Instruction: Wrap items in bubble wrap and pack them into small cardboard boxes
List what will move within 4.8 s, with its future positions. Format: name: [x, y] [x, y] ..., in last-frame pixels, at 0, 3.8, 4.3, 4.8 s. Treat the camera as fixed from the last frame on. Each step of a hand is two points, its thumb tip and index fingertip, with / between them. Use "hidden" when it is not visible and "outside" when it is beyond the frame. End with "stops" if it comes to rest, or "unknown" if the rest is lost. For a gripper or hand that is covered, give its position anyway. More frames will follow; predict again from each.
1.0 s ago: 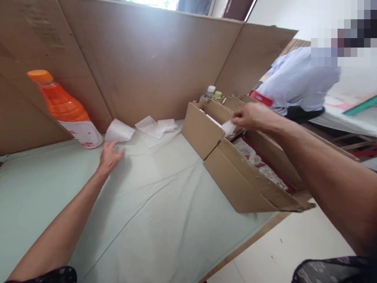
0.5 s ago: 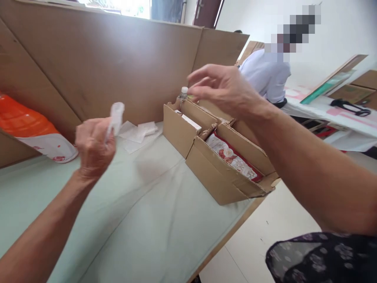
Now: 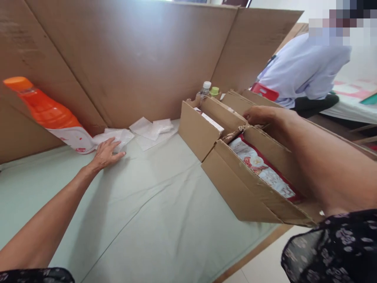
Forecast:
left hand: [123, 151]/[121, 143] [142, 146]/[141, 137] [142, 145]/[139, 136] [136, 145]/[131, 133]
right hand: [248, 123]/[242, 124] [256, 91]/[250, 95] unknown

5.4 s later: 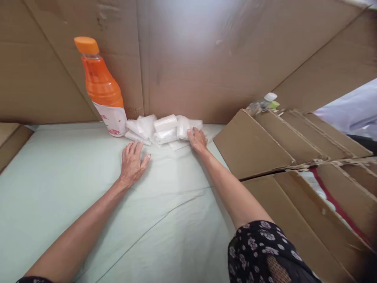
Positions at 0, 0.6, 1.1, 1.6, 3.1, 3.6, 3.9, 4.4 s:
small cardboard box with snack packets: [297, 216] [297, 216] [297, 216] outside [99, 146] [95, 145] stops
bubble wrap strip: [183, 127] [181, 129] [181, 129] [181, 129] [181, 129] [181, 129] [181, 130] [190, 222]
left hand: [148, 155]/[143, 143] [148, 158]/[145, 145] [135, 239]/[138, 218] outside [86, 176]/[82, 168] [84, 176]/[70, 160] [84, 175]/[68, 160] [74, 191]/[68, 172]

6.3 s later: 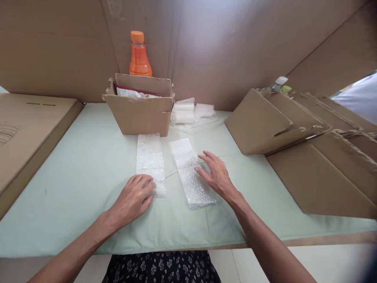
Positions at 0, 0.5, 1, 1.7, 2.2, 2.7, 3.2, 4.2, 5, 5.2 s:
bubble wrap strip: [150, 163] [170, 174] [190, 159] [188, 162] [188, 164] [191, 166] [189, 163] [186, 177] [173, 199] [166, 184]
bubble wrap strip: [192, 173] [194, 198] [194, 198] [194, 198] [194, 198] [188, 170] [187, 165] [185, 178] [171, 198] [165, 183]
left hand: [149, 192]/[156, 188] [161, 190]/[166, 192] [185, 191]/[193, 193] [187, 194]/[191, 188] [179, 189]/[190, 186] [180, 192]/[184, 177] [183, 191]/[187, 176] [174, 184]/[176, 173] [177, 196]/[171, 184] [167, 185]/[161, 175]
right hand: [196, 168]/[197, 158] [199, 181]/[188, 186] [193, 146]/[193, 138] [189, 140]/[188, 134] [216, 204]/[203, 189] [203, 188]/[197, 188] [197, 190]/[188, 188] [189, 201]/[185, 190] [191, 198]/[181, 186] [168, 210]/[169, 182]

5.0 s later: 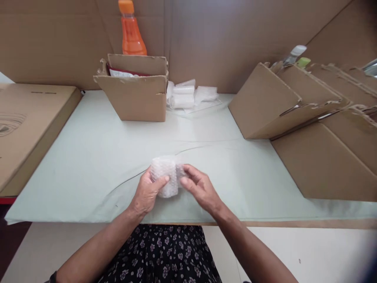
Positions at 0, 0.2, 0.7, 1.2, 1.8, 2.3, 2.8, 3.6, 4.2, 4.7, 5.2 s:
small cardboard box with snack packets: [135, 90] [135, 90] [135, 90] [142, 89] [156, 154] [161, 145] [161, 145] [160, 136] [65, 111] outside [66, 72]
bubble wrap strip: [165, 176] [160, 163] [167, 157] [197, 153] [145, 142] [147, 147] [156, 148] [158, 135] [79, 108] hidden hidden
bubble wrap strip: [165, 176] [160, 163] [168, 158] [197, 153] [146, 142] [147, 147] [156, 148] [158, 135] [79, 108] hidden hidden
left hand: [169, 173]/[165, 164] [161, 165]/[157, 156] [162, 167]/[160, 153] [124, 87]/[131, 85] [113, 176]/[124, 177] [112, 168]/[106, 156] [119, 168]/[107, 138] [140, 173]/[123, 146] [86, 147]/[52, 131] [33, 96]/outside [92, 127]/[79, 118]
right hand: [182, 175]/[175, 165] [159, 185]/[162, 162] [163, 161]/[161, 152] [197, 152]/[196, 150] [154, 143]/[157, 142] [154, 149]/[155, 141] [218, 170]/[221, 150] [190, 146]/[189, 140] [121, 121]/[126, 106] [128, 143]/[122, 140] [128, 146]/[122, 143]

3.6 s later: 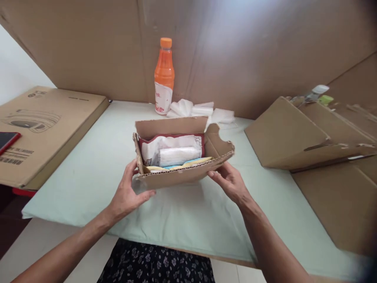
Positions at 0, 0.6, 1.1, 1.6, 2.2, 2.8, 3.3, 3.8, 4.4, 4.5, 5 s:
small cardboard box with snack packets: [180, 156] [105, 124] [50, 84] [111, 92] stops
small cardboard box with a white carton: [297, 134] [297, 134] [297, 134] [297, 134] [300, 141] [234, 174] [180, 141] [161, 118] [162, 109] stops
bubble wrap strip: [178, 155] [113, 121] hidden hidden hidden hidden hidden hidden hidden hidden hidden
bubble wrap strip: [178, 155] [113, 121] hidden hidden hidden hidden hidden hidden hidden hidden hidden
bubble wrap strip: hidden hidden hidden hidden [202, 123] [202, 123] [202, 123] [202, 123] [202, 123] [200, 122] [196, 158]
left hand: [155, 190]/[143, 159] [110, 156]/[84, 137] [74, 104]/[36, 98] [114, 136]/[105, 126] [163, 184]/[168, 171] [174, 188]/[170, 161] [157, 162]/[151, 156] [149, 141]/[141, 134] [146, 133]/[137, 126] [146, 134]/[137, 126] [144, 139]/[137, 129]
right hand: [210, 172]/[207, 164] [146, 137]/[151, 122] [144, 156]/[139, 152] [143, 158]/[139, 155] [280, 131]/[288, 121] outside/[361, 205] [221, 161]/[205, 154] [194, 153]/[191, 145] [203, 132]/[200, 124] [204, 127]/[202, 122] [205, 171]/[206, 164]

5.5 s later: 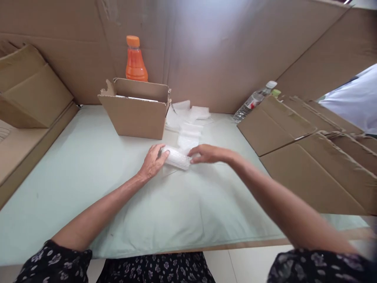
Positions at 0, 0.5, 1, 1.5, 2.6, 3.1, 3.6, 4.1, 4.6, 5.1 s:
bubble wrap strip: [177, 158] [175, 159] [168, 175] [164, 184] [177, 163] [171, 171] [167, 169] [169, 183] [162, 192] [180, 189]
left hand: [166, 152]/[166, 146] [164, 159]/[164, 145] [171, 164]/[172, 153] [165, 180]/[160, 164] [158, 190]/[163, 169] [160, 197]/[164, 194] [160, 189]/[163, 179] [156, 190]/[160, 183] [160, 197]/[150, 178] [137, 140]/[134, 120]
right hand: [188, 155]/[189, 152] [179, 153]/[177, 143] [195, 151]/[193, 147] [185, 154]/[183, 146] [180, 186]/[173, 183] [183, 191]/[174, 188] [177, 189]/[171, 185] [176, 203]/[171, 195] [175, 198]/[171, 190] [186, 189]/[184, 188]

